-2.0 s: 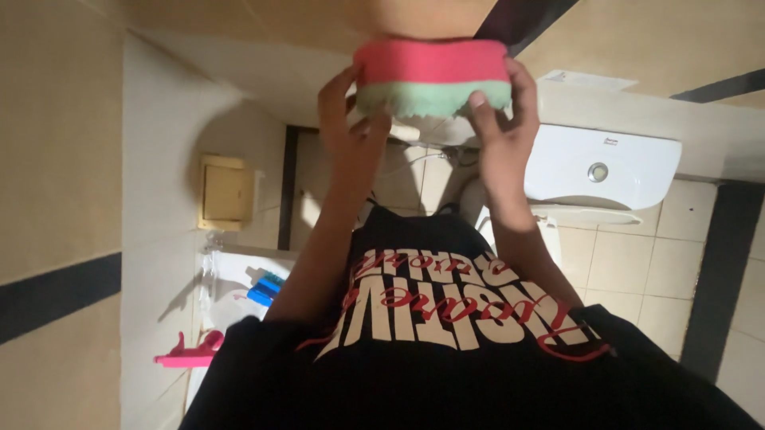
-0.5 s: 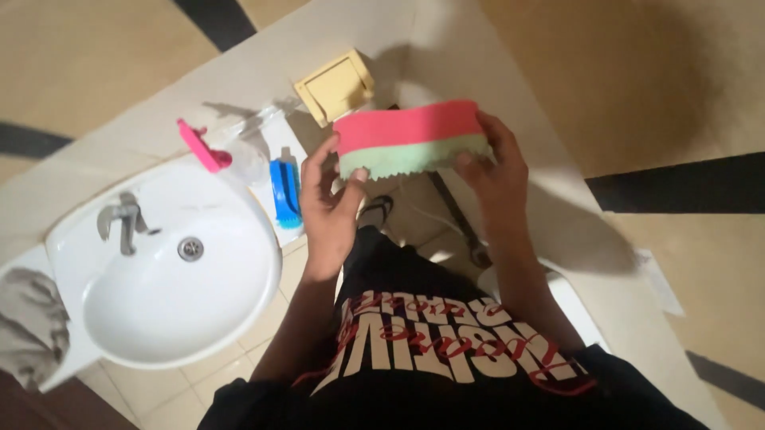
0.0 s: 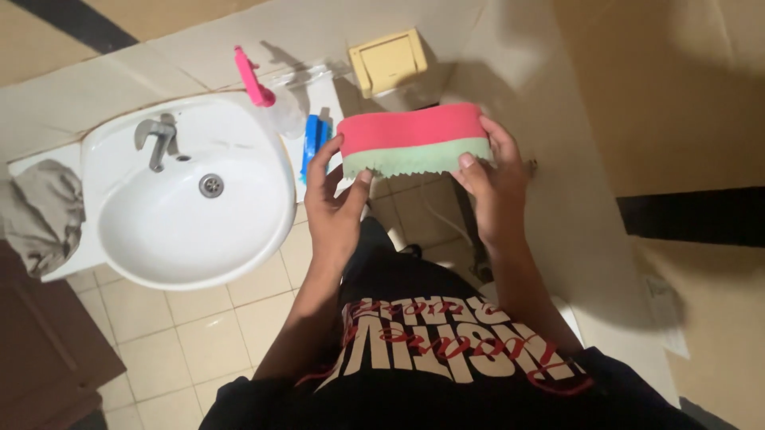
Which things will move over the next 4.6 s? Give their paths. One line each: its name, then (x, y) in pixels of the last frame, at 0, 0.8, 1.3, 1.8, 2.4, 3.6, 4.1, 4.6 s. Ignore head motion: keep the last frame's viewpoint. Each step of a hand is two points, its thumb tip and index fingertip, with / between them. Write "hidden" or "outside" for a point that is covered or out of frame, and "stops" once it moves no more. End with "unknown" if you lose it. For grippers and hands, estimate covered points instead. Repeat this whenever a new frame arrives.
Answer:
pink and green sponge: (414, 142) (319, 44) outside outside outside outside outside outside
left hand: (366, 176)/(340, 138) (279, 90)/(244, 51) (231, 40)/outside outside outside outside outside outside
right hand: (466, 157)/(482, 122) (372, 52)/(385, 13) outside outside outside outside outside outside

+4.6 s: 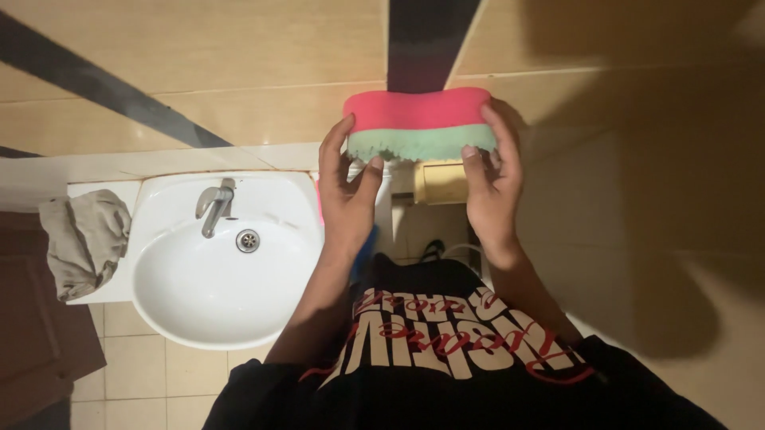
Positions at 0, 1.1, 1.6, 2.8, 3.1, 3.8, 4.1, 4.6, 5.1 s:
pink and green sponge: (420, 125) (515, 120) (475, 119) (459, 139) (470, 126) (498, 102) (522, 104) (571, 110) (540, 107)
left hand: (376, 163)/(353, 118) (462, 160)/(452, 112) (423, 145)/(405, 113) (418, 153)/(395, 129) (432, 148)/(399, 113) (450, 136)/(411, 85) (475, 143)/(440, 86) (511, 143)/(506, 110) (481, 137)/(471, 105)
right hand: (469, 148)/(484, 111) (559, 140)/(582, 111) (520, 143)/(546, 105) (504, 156)/(520, 125) (519, 141)/(534, 109) (556, 129)/(586, 88) (580, 127)/(608, 97) (620, 134)/(653, 105) (591, 129)/(620, 99)

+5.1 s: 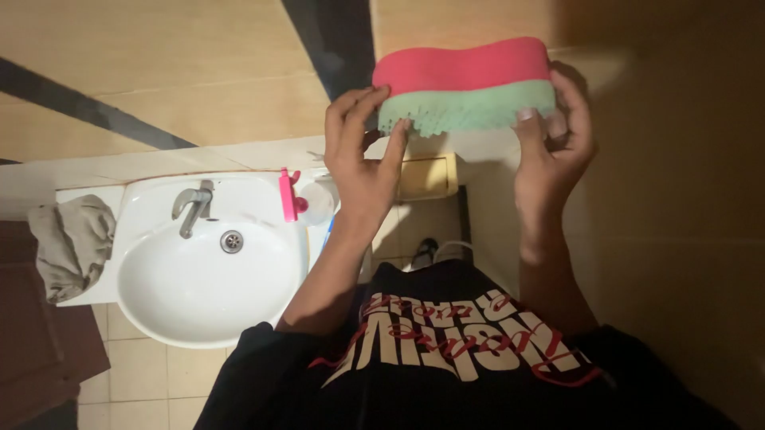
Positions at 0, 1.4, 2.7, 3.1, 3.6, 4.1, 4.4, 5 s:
pink and green sponge: (464, 88) (340, 114) (325, 91) (327, 81) (401, 74) (404, 77) (362, 85) (275, 97)
left hand: (404, 121)/(387, 88) (287, 143)/(275, 112) (268, 127)/(246, 91) (269, 119)/(244, 82) (339, 114)/(322, 75) (343, 116)/(329, 77) (302, 121)/(284, 83) (218, 131)/(194, 96)
right hand: (524, 110)/(548, 77) (406, 134)/(408, 104) (403, 117)/(408, 75) (407, 108)/(416, 67) (474, 100)/(494, 62) (474, 102)/(497, 67) (432, 107)/(446, 69) (353, 116)/(355, 86)

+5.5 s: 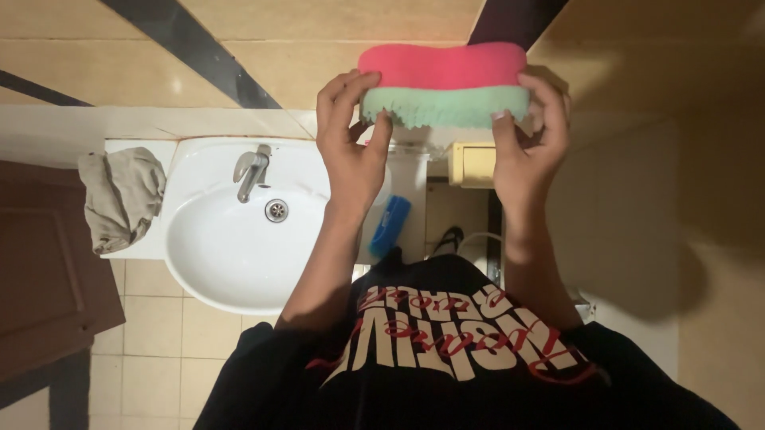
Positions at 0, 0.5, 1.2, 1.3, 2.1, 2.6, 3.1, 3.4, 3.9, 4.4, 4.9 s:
pink and green sponge: (443, 87) (440, 101) (465, 70) (470, 66) (590, 67) (637, 73) (573, 70) (504, 69) (441, 68) (433, 93) (433, 118)
left hand: (384, 113)/(381, 77) (388, 124)/(386, 90) (401, 97)/(396, 56) (403, 95)/(398, 53) (520, 94)/(531, 55) (566, 101)/(582, 60) (502, 99)/(512, 60) (434, 99)/(436, 59) (374, 99)/(367, 60) (377, 121)/(371, 85) (384, 142)/(379, 113)
right hand: (502, 112)/(517, 81) (488, 126)/(507, 97) (528, 99)/(553, 69) (534, 96)/(560, 65) (648, 101)/(685, 65) (689, 104)/(730, 73) (628, 100)/(665, 65) (564, 96)/(593, 59) (504, 96)/(526, 59) (492, 116)/(502, 86) (483, 135)/(497, 106)

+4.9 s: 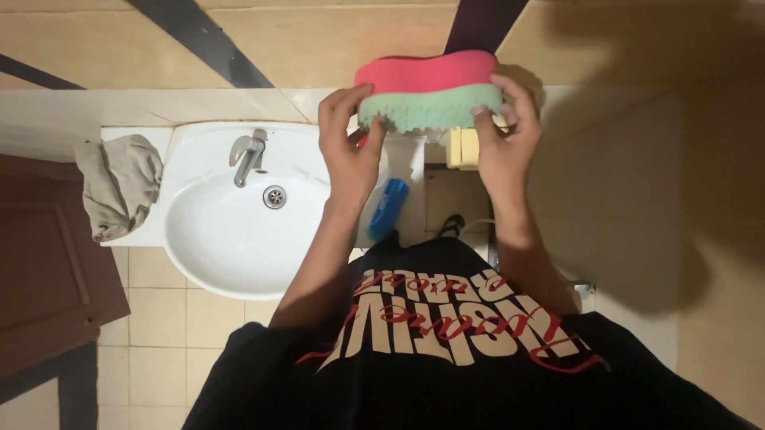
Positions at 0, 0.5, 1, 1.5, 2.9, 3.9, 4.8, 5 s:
pink and green sponge: (428, 92) (408, 117) (386, 160) (325, 235) outside outside outside outside
left hand: (378, 118)/(372, 86) (363, 154)/(348, 125) (358, 212)/(327, 186) (312, 288)/(273, 276) outside outside outside outside
right hand: (479, 109)/(493, 78) (462, 126)/(475, 92) (443, 156)/(442, 120) (382, 215)/(369, 183) (104, 421)/(58, 416) (10, 334)/outside outside outside

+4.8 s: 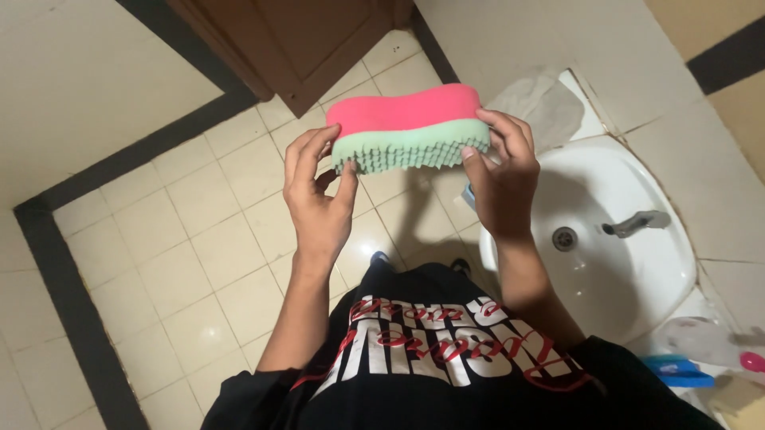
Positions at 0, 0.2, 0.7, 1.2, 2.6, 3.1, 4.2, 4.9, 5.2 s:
pink and green sponge: (408, 129) (362, 116) (322, 86) outside outside outside outside outside outside
left hand: (351, 163)/(339, 126) (307, 151)/(291, 115) (267, 116)/(251, 85) (275, 29)/outside outside outside outside outside outside
right hand: (468, 153)/(479, 113) (427, 140)/(434, 101) (388, 113)/(393, 72) (395, 29)/outside outside outside outside outside outside

